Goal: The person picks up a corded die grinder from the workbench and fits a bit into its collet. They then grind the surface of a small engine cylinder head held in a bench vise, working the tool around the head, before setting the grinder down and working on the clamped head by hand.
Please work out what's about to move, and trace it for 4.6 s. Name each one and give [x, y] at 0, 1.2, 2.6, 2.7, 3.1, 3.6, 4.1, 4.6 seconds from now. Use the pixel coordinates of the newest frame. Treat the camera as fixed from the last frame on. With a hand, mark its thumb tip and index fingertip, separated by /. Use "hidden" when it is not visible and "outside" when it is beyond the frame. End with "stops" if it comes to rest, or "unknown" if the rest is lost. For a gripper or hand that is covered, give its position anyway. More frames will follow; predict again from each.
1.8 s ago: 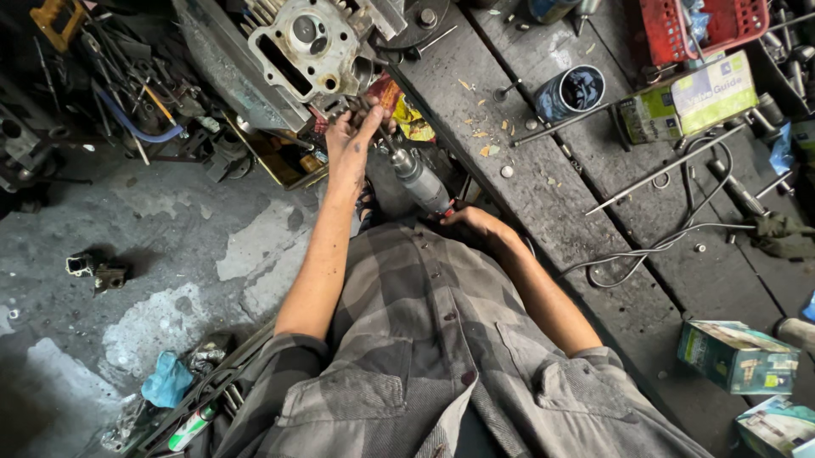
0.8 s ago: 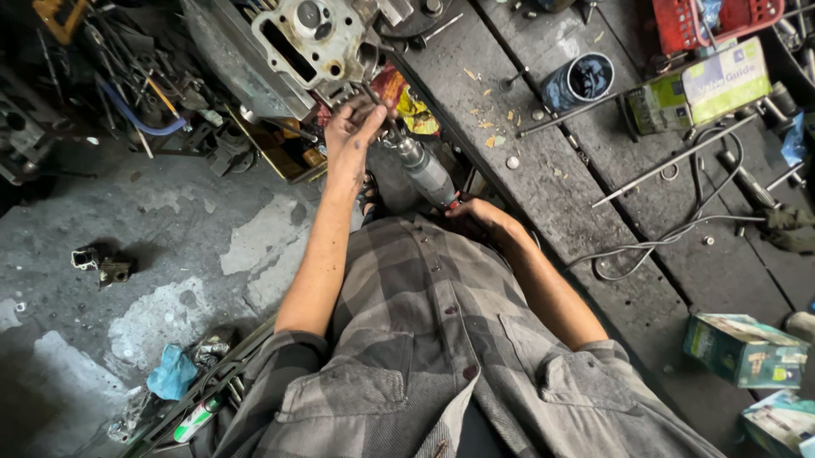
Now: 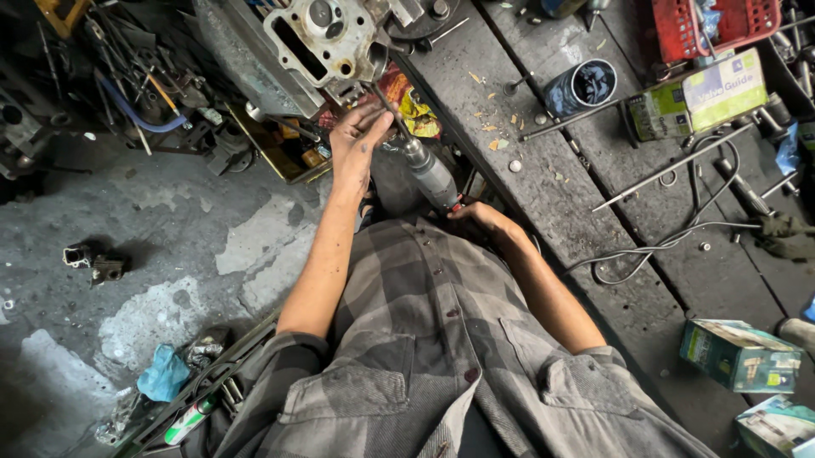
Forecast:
left hand: [391, 108]/[386, 92] [381, 102]/[379, 94] [395, 111]/[395, 92] [395, 112]/[395, 94] [404, 115]/[403, 98] stops

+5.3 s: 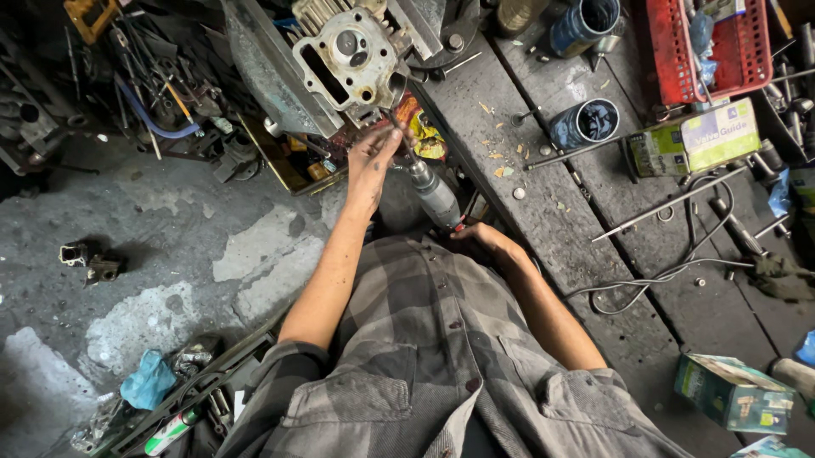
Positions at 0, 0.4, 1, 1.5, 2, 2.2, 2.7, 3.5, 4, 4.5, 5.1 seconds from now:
left hand: [399, 131]/[405, 123] [400, 132]/[401, 119] [404, 133]/[403, 117] [402, 132]/[400, 120] [405, 136]/[404, 122] [401, 135]/[400, 122] [396, 141]/[392, 125] [441, 199]/[437, 162] stops

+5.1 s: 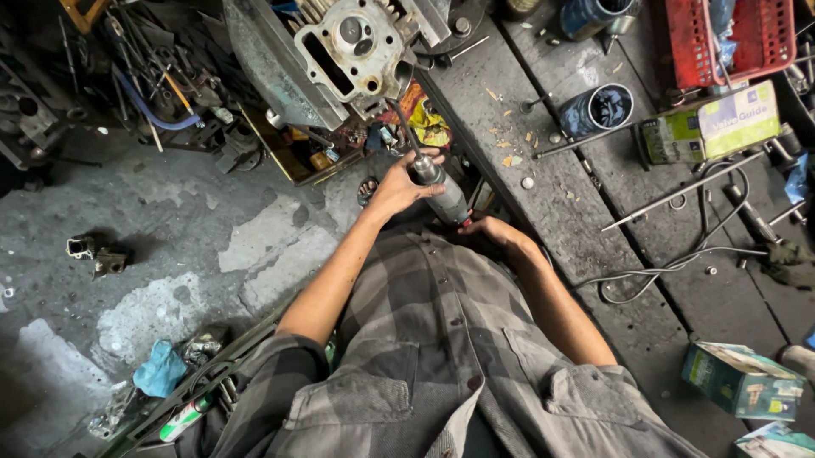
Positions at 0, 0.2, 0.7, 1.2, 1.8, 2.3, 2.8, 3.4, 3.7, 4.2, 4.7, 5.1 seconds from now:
long thin dark rod bit: [406, 126] [404, 125] [407, 125] [404, 125] [405, 124] [408, 125] [408, 126] [400, 126] [390, 120] [382, 112] stops
left hand: [449, 189]/[440, 150] [449, 187]/[441, 150] [450, 187]/[443, 148] [443, 187]/[436, 152] [443, 188]/[431, 149] [443, 189]/[436, 154] [445, 187]/[437, 154] [437, 183]/[430, 157] [437, 181]/[424, 144] [433, 172]/[415, 139] stops
right hand: [456, 227]/[450, 221] [456, 229]/[449, 223] [462, 204]/[456, 221] [453, 217]/[445, 225] [453, 217]/[444, 222] [456, 217]/[448, 225] [457, 217]/[449, 221] [447, 216]/[441, 222] [446, 213]/[446, 215] stops

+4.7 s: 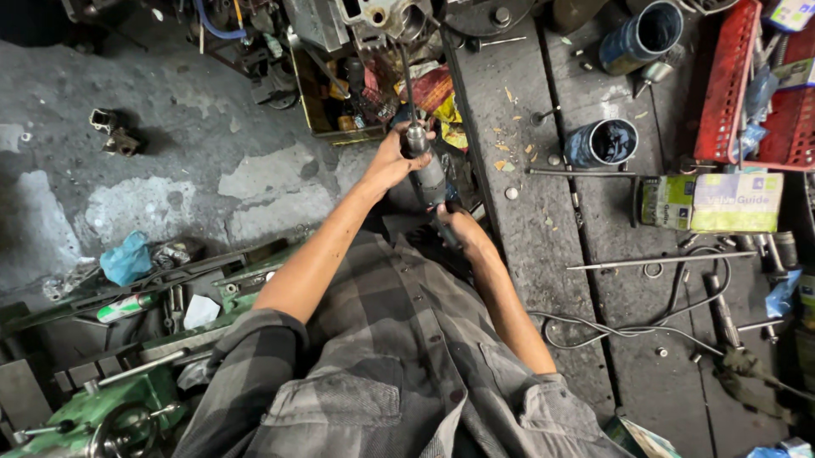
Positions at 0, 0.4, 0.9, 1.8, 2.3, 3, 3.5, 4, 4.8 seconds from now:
gray corded drill-style grinder: [429, 179] [432, 178] [434, 189] [436, 189] [429, 202] [576, 252] [624, 257] stops
long thin dark rod bit: [407, 83] [413, 84] [429, 101] [429, 104] [425, 99] [418, 92] hidden hidden hidden
left hand: [435, 158]/[427, 119] [438, 159]/[433, 124] [448, 170]/[436, 132] [447, 172]/[451, 145] [438, 184]/[441, 145] [390, 166]/[402, 167] [387, 105]/[405, 102] [437, 107]/[449, 121] [431, 136]/[446, 147]
right hand: [432, 201]/[425, 206] [435, 200]/[430, 206] [441, 217]/[441, 216] [445, 217]/[445, 219] [417, 231]/[427, 231] [536, 259]/[523, 266] [484, 179]/[486, 175] [434, 97]/[435, 88] [440, 129]/[429, 123]

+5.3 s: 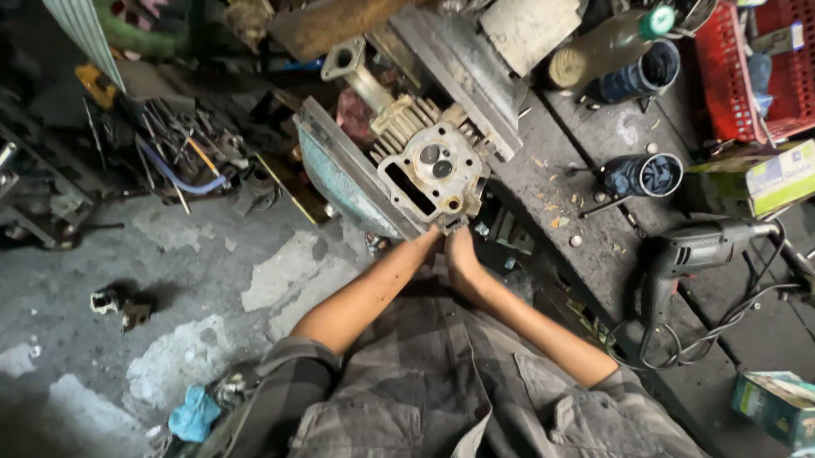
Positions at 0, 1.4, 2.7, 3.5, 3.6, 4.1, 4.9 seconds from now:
left hand: [456, 202]/[469, 206] [447, 206]/[457, 198] [445, 178]/[452, 172] [427, 149]/[445, 149] [427, 152]/[436, 148] [437, 164]/[435, 156] [425, 160]/[427, 143]
right hand: [451, 197]/[436, 198] [448, 182]/[432, 175] [452, 181]/[429, 177] [444, 148]/[426, 154] [444, 133]/[408, 141] [428, 126]/[401, 128] [440, 134]/[406, 144]

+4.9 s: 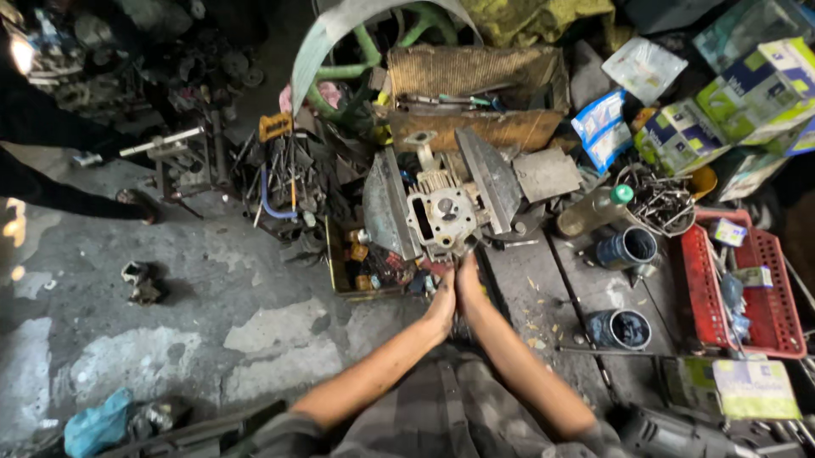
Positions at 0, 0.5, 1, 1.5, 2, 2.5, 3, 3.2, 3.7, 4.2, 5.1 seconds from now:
left hand: [447, 258]/[456, 255] [447, 268]/[451, 265] [447, 267]/[466, 272] [452, 263]/[466, 271] [455, 262]/[473, 275] [451, 271]/[461, 276] [452, 278]/[456, 281] [457, 269]/[471, 280] [452, 263]/[467, 272] [458, 271]/[465, 278] [454, 289]/[460, 292]
right hand: [467, 246]/[439, 245] [454, 243]/[435, 259] [469, 241]/[451, 239] [469, 256]/[454, 254] [468, 260]/[455, 261] [466, 256]/[446, 265] [463, 245]/[445, 248] [465, 258]/[451, 256] [466, 264]/[452, 265] [469, 261]/[451, 265] [461, 262]/[444, 267]

